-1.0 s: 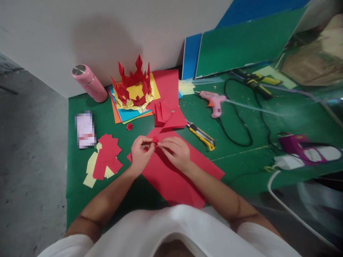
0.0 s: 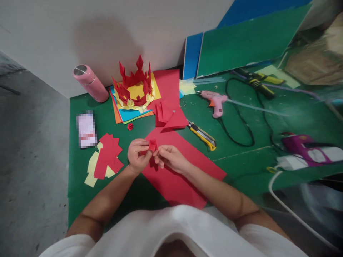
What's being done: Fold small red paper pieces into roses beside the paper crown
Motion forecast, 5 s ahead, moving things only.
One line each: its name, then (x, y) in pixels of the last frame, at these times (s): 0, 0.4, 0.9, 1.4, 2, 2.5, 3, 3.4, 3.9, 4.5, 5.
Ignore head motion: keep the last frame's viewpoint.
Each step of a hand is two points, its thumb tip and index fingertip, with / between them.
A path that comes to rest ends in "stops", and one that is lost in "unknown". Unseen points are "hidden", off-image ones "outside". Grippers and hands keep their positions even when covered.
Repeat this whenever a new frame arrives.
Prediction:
small red paper rose: (153, 146) (158, 147) (157, 145) (160, 141) (161, 145) (159, 146) (160, 144) (160, 145) (159, 147) (162, 142) (160, 144)
left hand: (152, 148)/(147, 149) (155, 150)/(154, 152) (154, 147)/(153, 147) (160, 147)/(156, 143) (158, 142)/(164, 141) (156, 142)/(165, 141) (162, 147)/(163, 137) (162, 145)/(158, 145) (159, 142)/(156, 142) (161, 145)/(161, 139) (158, 142)/(157, 141)
right hand: (160, 149)/(154, 155) (161, 146)/(162, 150) (163, 147)/(160, 147) (166, 143)/(164, 143) (166, 145)/(161, 145) (163, 147)/(160, 147) (164, 144)/(163, 146) (164, 146)/(162, 146) (161, 149)/(159, 150) (165, 142)/(164, 144) (163, 146)/(163, 147)

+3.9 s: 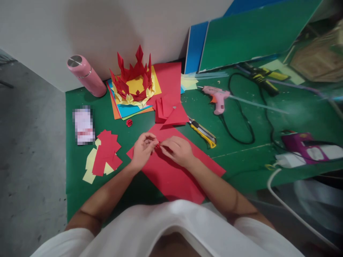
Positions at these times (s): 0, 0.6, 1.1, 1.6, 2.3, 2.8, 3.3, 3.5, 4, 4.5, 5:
left hand: (158, 139)/(155, 139) (161, 142)/(161, 136) (158, 139)/(156, 138) (155, 140)/(156, 139) (161, 142)/(161, 137) (164, 146)/(161, 140) (162, 143)/(158, 138) (162, 141)/(160, 138) (159, 138)/(159, 139) (163, 145)/(160, 137) (160, 141)/(163, 138)
right hand: (161, 146)/(159, 147) (165, 139)/(164, 141) (163, 143)/(162, 144) (160, 144)/(161, 148) (166, 139)/(164, 141) (166, 142)/(165, 144) (164, 142)/(164, 144) (163, 143)/(163, 145) (161, 144)/(162, 145) (166, 139)/(165, 141) (164, 142)/(163, 143)

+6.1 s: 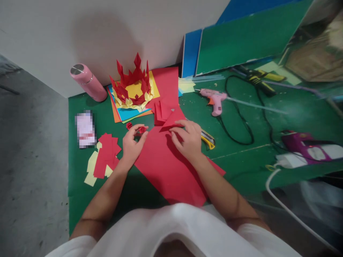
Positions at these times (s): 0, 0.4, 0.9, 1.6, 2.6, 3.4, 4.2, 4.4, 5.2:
small red paper rose: (141, 131) (130, 121) stops
creased red paper square: (175, 117) (173, 118) (165, 128) (157, 138) (159, 149) (157, 148) (157, 140) (160, 142) (161, 140)
left hand: (146, 132)/(144, 126) (133, 121)/(126, 111) (167, 148)/(157, 123) (158, 142)/(160, 133) (158, 140)/(156, 135) (154, 137)/(153, 130) (156, 140)/(158, 129) (160, 143)/(161, 137) (154, 136)/(149, 129)
right hand: (173, 132)/(170, 131) (174, 130)/(171, 131) (170, 140)/(162, 135) (159, 144)/(159, 133) (167, 134)/(165, 134) (161, 149)/(156, 148) (161, 148)/(158, 147) (161, 144)/(164, 145) (160, 146)/(160, 130)

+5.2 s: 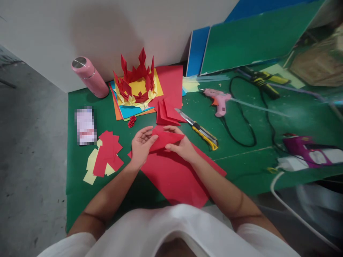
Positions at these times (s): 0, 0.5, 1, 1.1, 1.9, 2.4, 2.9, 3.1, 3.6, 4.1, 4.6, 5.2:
creased red paper square: (165, 139) (167, 138) (168, 138) (167, 138) (162, 138) (159, 138) (161, 136) (163, 136) (164, 136) (165, 136) (161, 134) (158, 133)
left hand: (158, 135)/(152, 127) (160, 136)/(154, 132) (160, 137)/(155, 134) (160, 137)/(156, 134) (156, 133)/(150, 138) (151, 133)/(146, 135) (154, 134)/(145, 134) (159, 136)/(148, 130) (157, 137)/(151, 134) (157, 138)/(163, 137) (161, 138)/(157, 132) (159, 136)/(155, 131)
right hand: (164, 145)/(164, 129) (164, 138)/(163, 138) (164, 138)/(164, 140) (164, 138)/(164, 140) (162, 139)/(161, 135) (156, 144)/(167, 152) (164, 139)/(167, 147) (166, 137)/(164, 137) (165, 137)/(164, 137) (166, 135)/(172, 144) (166, 136)/(170, 148) (164, 139)/(172, 150)

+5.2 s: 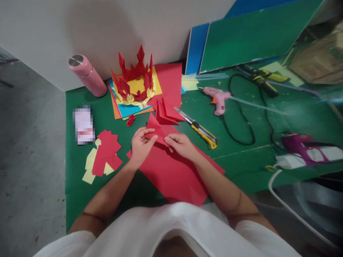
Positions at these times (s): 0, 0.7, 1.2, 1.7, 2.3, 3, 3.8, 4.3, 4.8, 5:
creased red paper square: (157, 132) (162, 135) (165, 134) (165, 135) (162, 139) (161, 140) (159, 140) (160, 135) stops
left hand: (158, 134)/(154, 130) (160, 137)/(156, 133) (160, 137)/(151, 129) (158, 135)/(153, 135) (154, 133)/(151, 137) (149, 134)/(149, 135) (151, 133)/(150, 133) (155, 134)/(145, 129) (160, 138)/(153, 132) (156, 135)/(148, 128)
right hand: (163, 137)/(171, 149) (170, 134)/(171, 143) (164, 138)/(162, 137) (162, 139)/(160, 136) (159, 142)/(159, 142) (170, 134)/(175, 148) (162, 143)/(169, 139) (166, 139)/(172, 139) (173, 133)/(175, 123) (169, 135)/(168, 131)

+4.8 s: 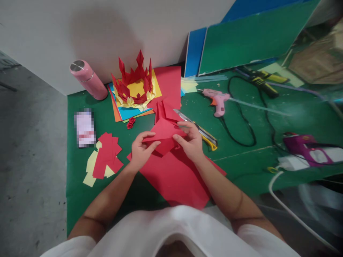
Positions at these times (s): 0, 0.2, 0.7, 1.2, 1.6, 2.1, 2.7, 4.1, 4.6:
creased red paper square: (163, 136) (161, 136) (163, 136) (163, 140) (163, 143) (162, 145) (162, 146) (162, 150) (163, 150)
left hand: (160, 140)/(153, 134) (156, 138)/(148, 131) (157, 137)/(153, 136) (159, 140)/(159, 140) (160, 142)/(160, 141) (160, 142)/(163, 142) (159, 141)/(159, 143) stops
right hand: (173, 135)/(175, 125) (169, 137)/(168, 133) (169, 135)/(168, 132) (166, 140)/(165, 136) (167, 138)/(165, 138) (166, 141)/(164, 141) (163, 140)/(161, 141) (162, 143)/(161, 144) (163, 140)/(163, 143)

